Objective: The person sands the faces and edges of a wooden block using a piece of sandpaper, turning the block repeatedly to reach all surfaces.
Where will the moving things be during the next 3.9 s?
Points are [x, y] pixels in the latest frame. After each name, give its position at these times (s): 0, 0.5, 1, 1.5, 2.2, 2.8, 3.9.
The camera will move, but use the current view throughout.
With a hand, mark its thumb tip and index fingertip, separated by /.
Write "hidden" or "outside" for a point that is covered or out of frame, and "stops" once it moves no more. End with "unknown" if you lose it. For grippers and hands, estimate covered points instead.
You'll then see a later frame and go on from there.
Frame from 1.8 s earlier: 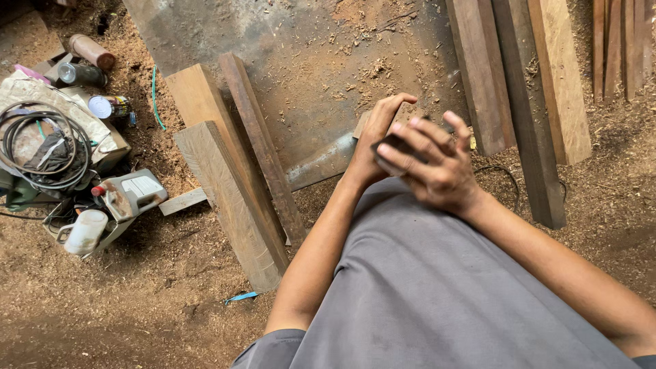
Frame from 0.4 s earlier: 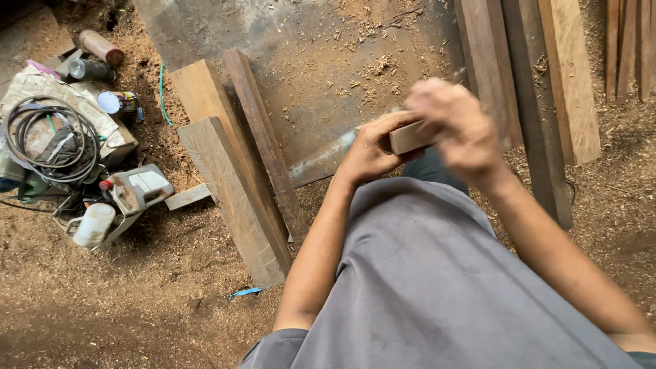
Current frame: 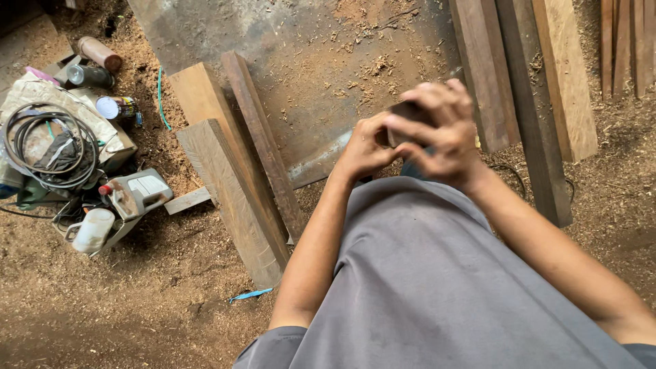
short wooden block: [396, 131] [389, 126] [399, 126] [401, 114] [399, 108] stops
dark piece of sandpaper: [412, 118] [409, 123] [415, 114] [407, 107] [393, 104] [395, 97] [402, 95]
left hand: [412, 148]/[404, 122] [407, 141]/[401, 101] [392, 140]/[391, 110] [391, 135]/[389, 103] [405, 120]/[375, 117] [405, 120]/[380, 123] [404, 120]/[381, 120]
right hand: [393, 153]/[386, 123] [392, 144]/[403, 101] [434, 103]/[400, 83] [406, 136]/[388, 83] [416, 114]/[376, 95] [403, 101]/[374, 92] [416, 98]/[382, 95]

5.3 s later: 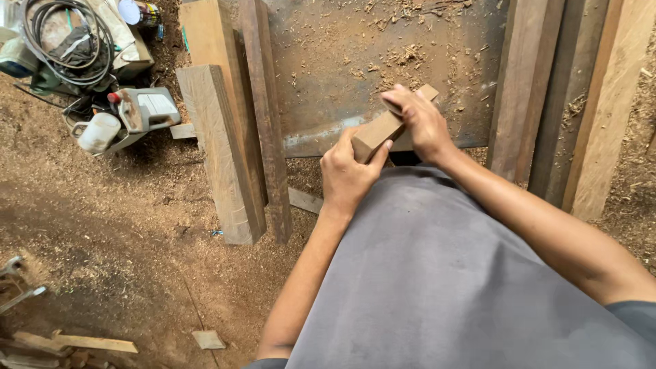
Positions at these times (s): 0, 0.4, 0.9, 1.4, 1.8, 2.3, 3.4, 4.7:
short wooden block: [390, 124] [389, 128] [391, 134] [383, 142] [384, 141] [392, 130] [387, 131] [381, 124]
dark piece of sandpaper: [394, 108] [385, 119] [384, 121] [388, 142] [397, 138] [378, 148] [412, 122] [389, 108]
left hand: [388, 142]/[367, 129] [387, 149]/[366, 131] [382, 157]/[364, 136] [371, 167]/[359, 141] [370, 166]/[362, 139] [362, 151]/[358, 125] [373, 152]/[365, 128] [382, 141]/[362, 121]
right hand: [404, 114]/[378, 97] [393, 131]/[374, 100] [385, 136]/[377, 98] [387, 174]/[370, 118] [389, 167]/[376, 113] [386, 176]/[370, 123] [400, 145]/[398, 97] [395, 110]/[377, 94]

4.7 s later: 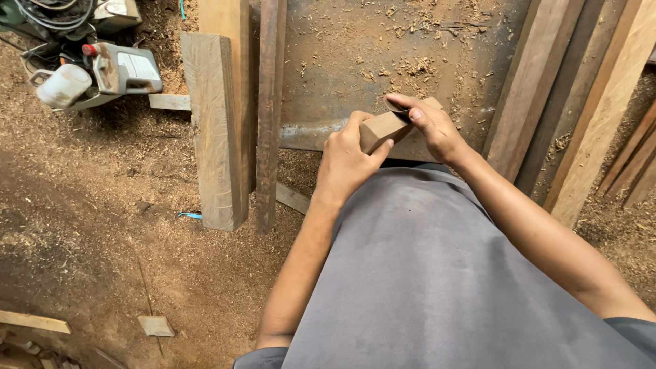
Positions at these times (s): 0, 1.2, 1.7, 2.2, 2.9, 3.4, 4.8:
short wooden block: [392, 125] [397, 143] [385, 146] [372, 139] [372, 137] [379, 136] [390, 125]
dark piece of sandpaper: [400, 111] [421, 131] [413, 141] [399, 135] [396, 137] [406, 135] [371, 148]
left hand: [390, 141]/[372, 119] [364, 155]/[376, 130] [346, 153]/[365, 131] [345, 146]/[356, 122] [344, 148]/[359, 121] [345, 147]/[361, 121] [355, 144]/[348, 117]
right hand: [408, 113]/[387, 96] [413, 147]/[413, 105] [396, 160]/[407, 113] [390, 157]/[402, 113] [388, 159]/[397, 114] [389, 150]/[404, 106] [363, 170]/[370, 122]

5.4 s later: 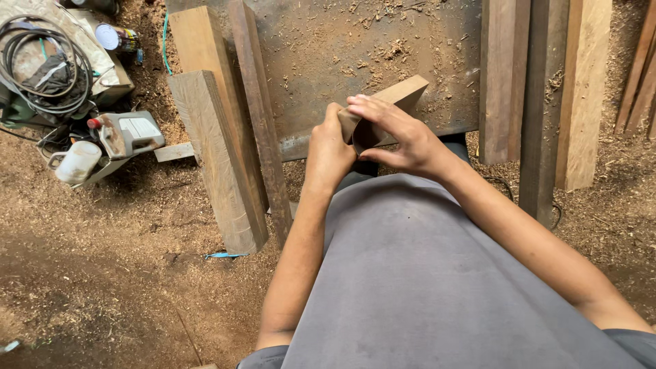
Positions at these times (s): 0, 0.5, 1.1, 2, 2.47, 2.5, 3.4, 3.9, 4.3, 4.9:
short wooden block: [387, 106] [382, 105] [380, 108] [379, 113] [401, 121] [401, 121] [390, 127] [391, 129] [395, 116] [391, 114]
dark piece of sandpaper: [367, 135] [369, 133] [369, 132] [385, 120] [412, 102] [414, 102] [412, 110] [416, 107] [426, 91] [420, 82]
left hand: [358, 136]/[344, 117] [357, 139]/[338, 118] [355, 141]/[336, 122] [377, 135]/[353, 119] [393, 145]/[379, 122] [395, 146]/[381, 122] [364, 154]/[362, 125] [358, 147]/[366, 117] [369, 136]/[361, 115] [367, 134]/[356, 112]
right hand: [365, 158]/[355, 106] [370, 157]/[359, 106] [362, 159]/[351, 103] [384, 94]/[364, 80] [417, 78]/[404, 85] [420, 77]/[408, 83] [413, 126]/[409, 101] [411, 126]/[405, 100] [424, 106]/[423, 85] [418, 102]/[416, 84]

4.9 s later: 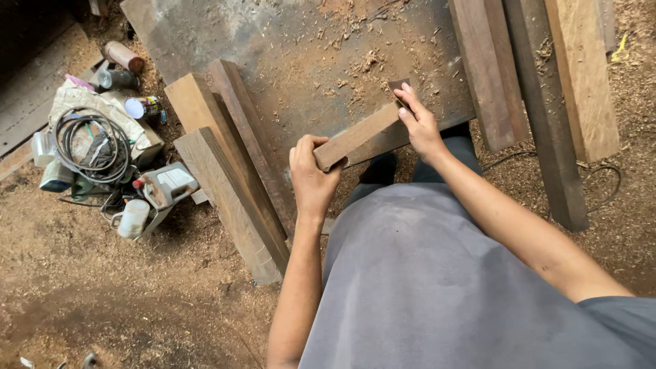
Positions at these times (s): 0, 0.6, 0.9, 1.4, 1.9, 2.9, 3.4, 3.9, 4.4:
short wooden block: [361, 137] [363, 146] [357, 146] [358, 148] [363, 164] [379, 126] [382, 137] [370, 137] [372, 136]
dark piece of sandpaper: [400, 90] [402, 105] [401, 105] [383, 119] [365, 133] [394, 112] [388, 120] [377, 120] [380, 117]
left hand: [343, 160]/[326, 144] [346, 165]/[329, 150] [342, 168]/[325, 155] [344, 169]/[326, 158] [352, 182]/[337, 156] [411, 129]/[373, 95] [373, 121]/[365, 91] [339, 125]/[350, 116] [341, 123]/[354, 115]
right hand: [402, 110]/[397, 93] [397, 111]/[393, 94] [392, 112]/[384, 95] [395, 108]/[390, 91] [384, 148]/[372, 138] [415, 136]/[383, 101] [398, 141]/[374, 106] [393, 137]/[370, 105] [395, 124]/[376, 103]

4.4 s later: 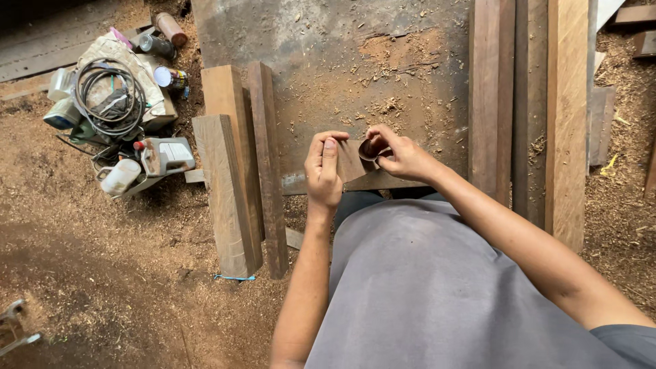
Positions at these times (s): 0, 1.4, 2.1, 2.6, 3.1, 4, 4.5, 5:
short wooden block: [353, 160] [345, 157] [328, 165] stops
dark piece of sandpaper: [370, 150] [356, 141] [351, 153] [355, 142] [348, 145] [335, 157] [333, 174] [327, 181]
left hand: [329, 140]/[344, 138] [318, 143]/[335, 138] [297, 150]/[303, 143] [304, 161]/[309, 157] [303, 161]/[308, 156] [299, 169]/[307, 163] [297, 174]/[308, 168] [297, 176]/[308, 170]
right hand: [381, 159]/[370, 136] [371, 153]/[360, 142] [360, 160]/[352, 151] [360, 155]/[356, 149] [358, 163]/[351, 152] [353, 177]/[342, 169] [348, 189]/[339, 157] [338, 199]/[330, 166]

